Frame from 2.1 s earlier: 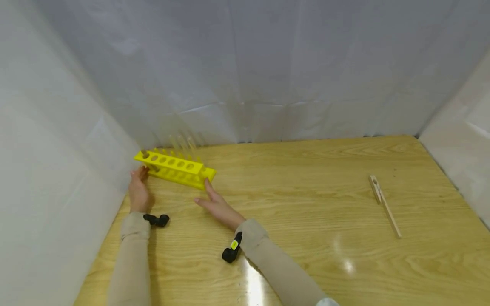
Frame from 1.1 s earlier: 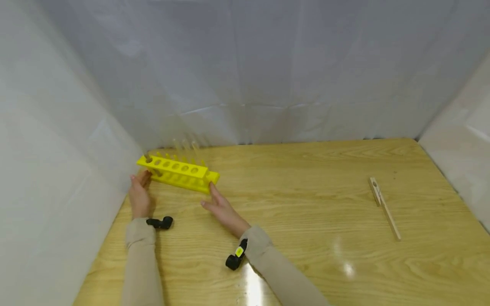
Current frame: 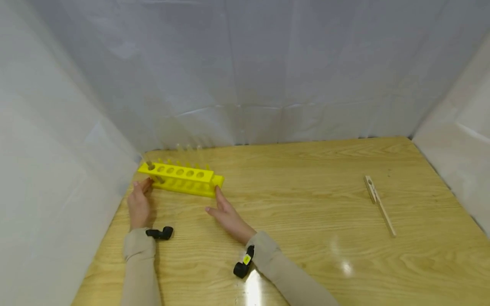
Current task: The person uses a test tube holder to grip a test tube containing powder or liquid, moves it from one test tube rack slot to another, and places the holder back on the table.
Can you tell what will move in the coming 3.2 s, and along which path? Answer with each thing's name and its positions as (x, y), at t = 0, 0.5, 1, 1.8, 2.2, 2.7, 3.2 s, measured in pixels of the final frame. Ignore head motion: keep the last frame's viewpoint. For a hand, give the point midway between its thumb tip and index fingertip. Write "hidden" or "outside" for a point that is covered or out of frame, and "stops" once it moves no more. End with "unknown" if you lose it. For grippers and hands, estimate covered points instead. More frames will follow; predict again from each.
yellow test tube rack: (181, 178) (186, 179) (193, 180) (203, 180) (210, 180) (223, 181) (239, 181)
glass test tube with brown contents: (152, 167) (156, 169) (162, 172) (173, 173) (179, 174) (192, 175) (209, 174)
left hand: (140, 179) (145, 182) (151, 184) (163, 186) (169, 188) (180, 189) (195, 189)
right hand: (208, 194) (217, 190) (226, 188) (238, 186) (245, 186) (259, 187) (276, 185)

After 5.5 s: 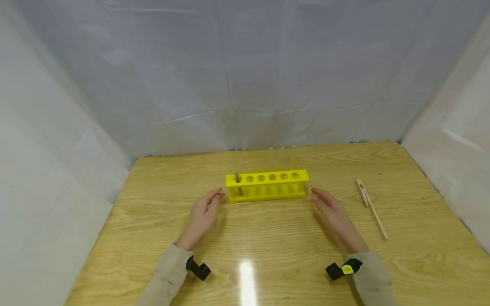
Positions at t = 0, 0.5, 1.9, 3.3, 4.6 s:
left hand: (215, 190) (211, 177) (224, 176) stops
right hand: (304, 191) (337, 191) (357, 202) (358, 203) (357, 198)

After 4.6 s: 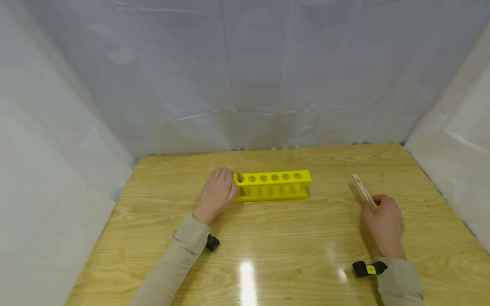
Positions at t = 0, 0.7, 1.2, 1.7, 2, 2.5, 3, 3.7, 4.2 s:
wooden test tube holder: (370, 200) (369, 191) (365, 187) (359, 184) (355, 183) (348, 181) (338, 177) (325, 174) (318, 173)
right hand: (360, 200) (356, 191) (353, 187) (347, 184) (343, 184) (336, 182) (326, 178) (313, 176) (307, 175)

